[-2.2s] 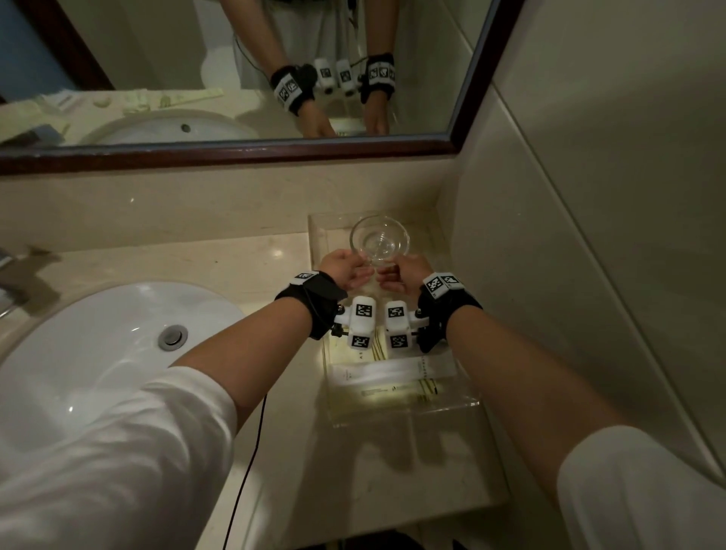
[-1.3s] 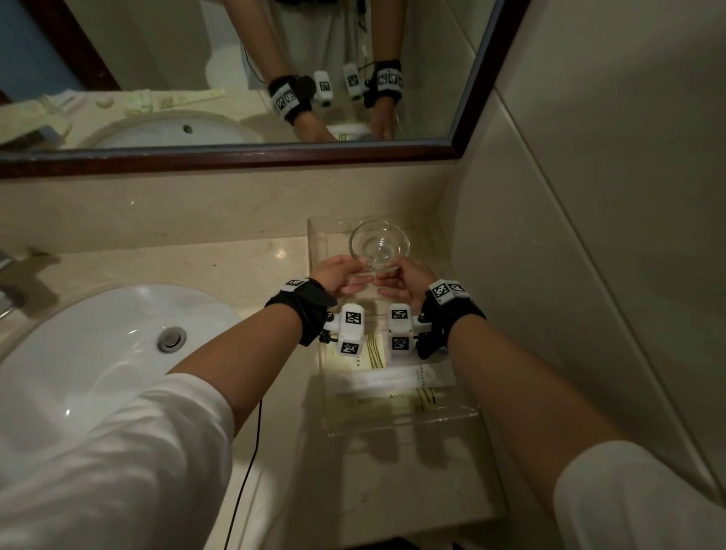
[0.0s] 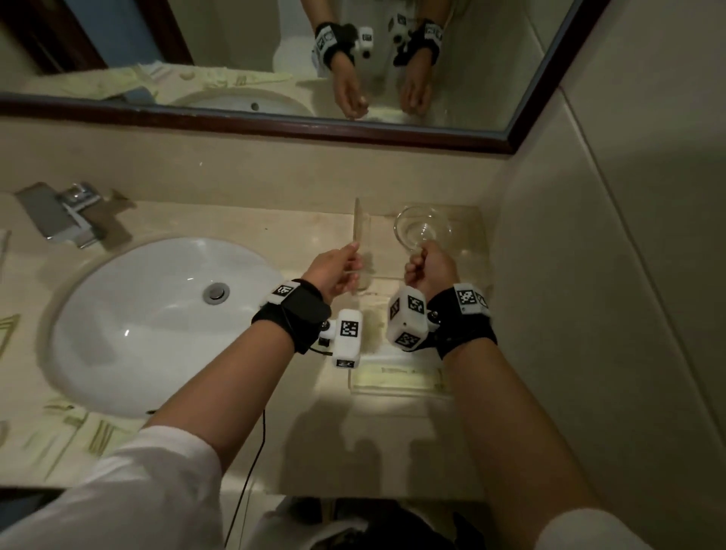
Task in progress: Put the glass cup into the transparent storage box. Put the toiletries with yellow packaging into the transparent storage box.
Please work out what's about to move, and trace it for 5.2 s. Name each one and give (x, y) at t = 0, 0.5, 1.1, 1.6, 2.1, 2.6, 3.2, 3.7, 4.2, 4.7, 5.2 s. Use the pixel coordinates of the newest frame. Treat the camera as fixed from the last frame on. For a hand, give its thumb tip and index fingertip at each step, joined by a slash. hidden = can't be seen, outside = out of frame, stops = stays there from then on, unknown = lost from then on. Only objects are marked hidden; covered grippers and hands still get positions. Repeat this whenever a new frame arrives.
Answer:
long yellow packet: hidden (4, 526) (4, 526) (4, 526) (22, 541) (43, 529) (43, 529) (70, 470) (169, 404) (313, 372) (403, 387)
left hand: (360, 241)/(362, 256) (195, 301)/(199, 306) (64, 412)/(60, 416) (76, 434)/(62, 435) (106, 443)/(79, 434) (103, 447)/(83, 436) (58, 450)/(71, 446) (82, 430)/(92, 437) (165, 366)/(161, 381) (290, 332)/(283, 345) (368, 358)/(358, 362)
right hand: (419, 247)/(420, 252) (281, 291)/(282, 298) (172, 396)/(173, 404) (143, 459)/(174, 436) (155, 491)/(181, 450) (152, 492)/(178, 448) (157, 478)/(167, 449) (179, 397)/(192, 386) (255, 352)/(263, 348) (374, 342)/(379, 343) (451, 366)/(450, 364)

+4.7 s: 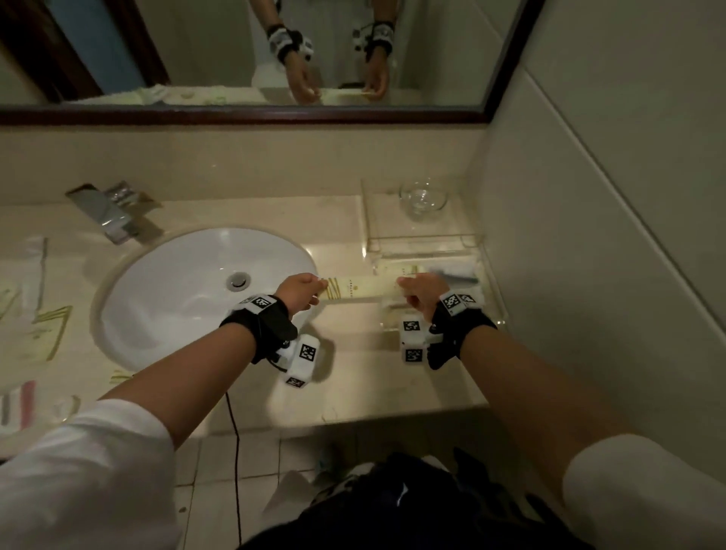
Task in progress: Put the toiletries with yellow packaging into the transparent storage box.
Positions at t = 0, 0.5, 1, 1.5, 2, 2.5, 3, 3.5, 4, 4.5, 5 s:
long yellow packet: (365, 287) (434, 301) (434, 310) (434, 311) (434, 312) (434, 312) (433, 313) (433, 312) (409, 310) stops
left hand: (328, 281)/(325, 291) (396, 297)/(387, 303) (389, 311)/(382, 311) (390, 312)/(384, 310) (390, 315)/(388, 309) (387, 314)/(390, 305) (387, 312)/(389, 303) (387, 313)/(387, 305) (385, 300)/(378, 298) (321, 289)/(321, 303) (200, 326)/(207, 338)
right hand: (399, 283)/(404, 281) (465, 297)/(463, 298) (471, 301)/(468, 305) (465, 309)/(469, 307) (466, 306)/(470, 305) (467, 314)/(470, 313) (465, 314)/(469, 317) (471, 313)/(473, 307) (445, 282)/(451, 285) (376, 265)/(376, 271) (272, 283)/(275, 292)

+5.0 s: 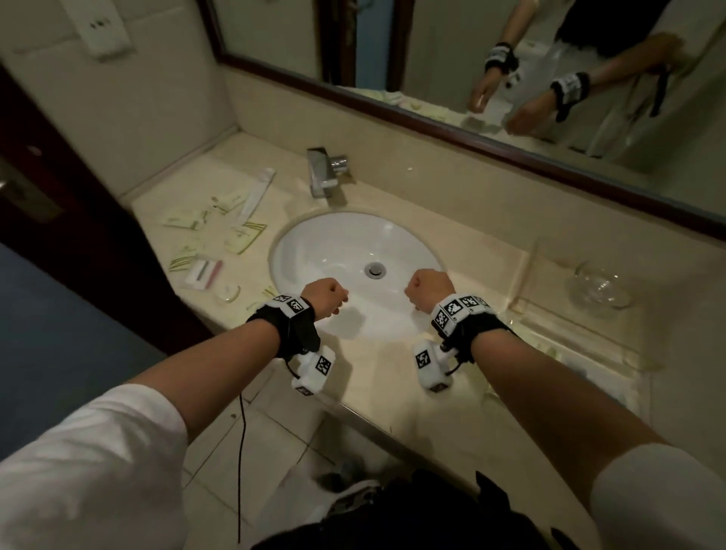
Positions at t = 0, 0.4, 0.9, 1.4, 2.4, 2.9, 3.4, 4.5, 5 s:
small yellow packet: (263, 298) (263, 298) (263, 298) (263, 298) (258, 310) (276, 303) (367, 285) (552, 350) (550, 343)
left hand: (344, 289)/(343, 301) (257, 297)/(260, 309) (236, 319)/(223, 331) (239, 316)/(223, 329) (238, 318)/(232, 317) (246, 306)/(248, 305) (338, 279)/(339, 277) (527, 331)/(522, 324) (523, 326)/(524, 324)
right hand: (414, 288)/(411, 297) (350, 283)/(351, 290) (301, 298)/(308, 304) (287, 304)/(295, 303) (292, 301)/(287, 303) (307, 300)/(311, 308) (393, 297)/(391, 300) (571, 376)/(565, 376) (572, 366)/(565, 367)

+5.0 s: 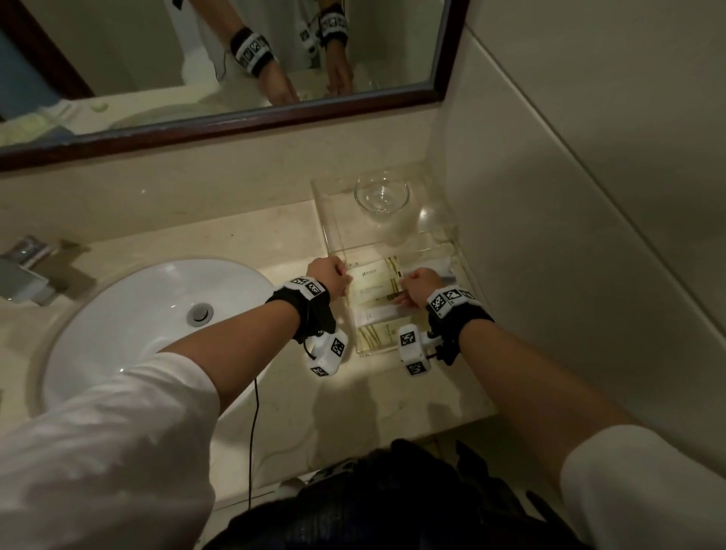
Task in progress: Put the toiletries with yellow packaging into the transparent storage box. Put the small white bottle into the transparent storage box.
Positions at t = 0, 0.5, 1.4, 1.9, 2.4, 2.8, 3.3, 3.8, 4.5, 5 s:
left hand: (349, 277)/(346, 277) (344, 282)/(345, 281) (342, 279)/(344, 277) (354, 279)/(343, 277) (312, 282)/(312, 289) (202, 350)/(204, 354) (100, 455)/(102, 462) outside (3, 526)/outside outside
right hand: (403, 280)/(399, 285) (395, 288)/(399, 293) (397, 289)/(406, 286) (397, 281)/(404, 287) (341, 269)/(362, 281) (230, 320)/(254, 321) (131, 407)/(159, 396) (53, 473)/(62, 459) (12, 514)/(21, 484) (13, 514)/(20, 494)

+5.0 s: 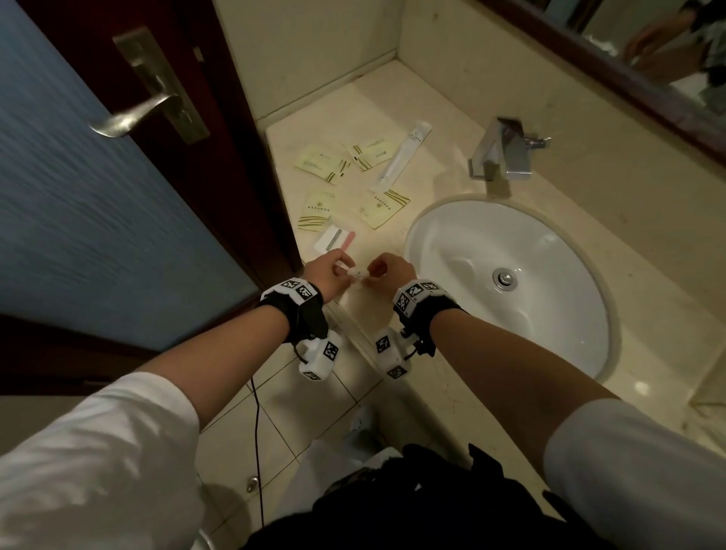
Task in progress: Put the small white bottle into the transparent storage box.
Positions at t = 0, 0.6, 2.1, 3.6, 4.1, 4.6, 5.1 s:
small round white bottle: (357, 273) (447, 277) outside outside outside outside hidden
left hand: (354, 278)/(353, 268) (435, 273)/(437, 271) outside outside outside outside outside
right hand: (363, 279)/(370, 271) (450, 277)/(449, 272) outside outside outside outside outside

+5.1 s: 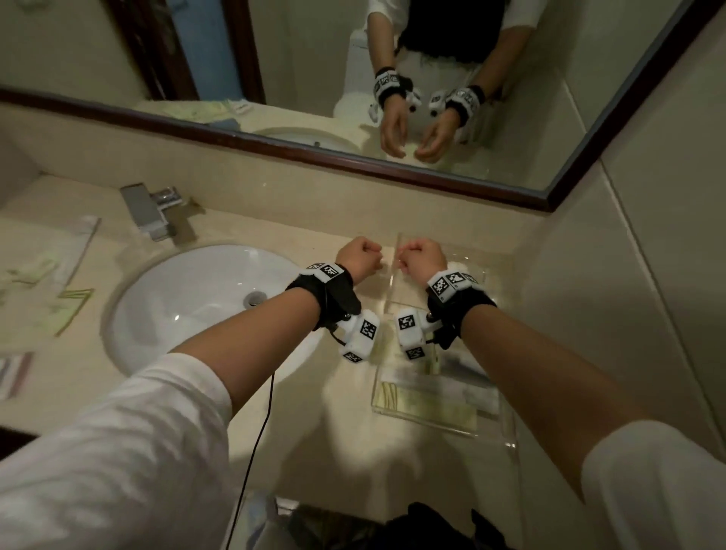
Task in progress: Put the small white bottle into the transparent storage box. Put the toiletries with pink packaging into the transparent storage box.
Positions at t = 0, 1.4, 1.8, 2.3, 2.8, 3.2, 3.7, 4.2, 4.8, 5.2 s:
pink and white packet: (12, 375) outside outside outside outside (135, 312) (355, 356) (458, 400) (465, 392) (472, 376)
left hand: (378, 255)/(383, 252) outside outside outside (21, 339)/(13, 346) (180, 308)/(181, 309) (350, 333)/(350, 337) (432, 372)/(430, 374) (432, 368)/(433, 370) (441, 359)/(441, 356)
right hand: (402, 255)/(397, 254) (10, 360)/(40, 345) outside/(35, 343) (24, 357)/(35, 351) (70, 326)/(74, 324) (232, 304)/(235, 306) (401, 355)/(402, 357) (478, 396)/(479, 402) (476, 393)/(479, 394) (485, 385)/(486, 380)

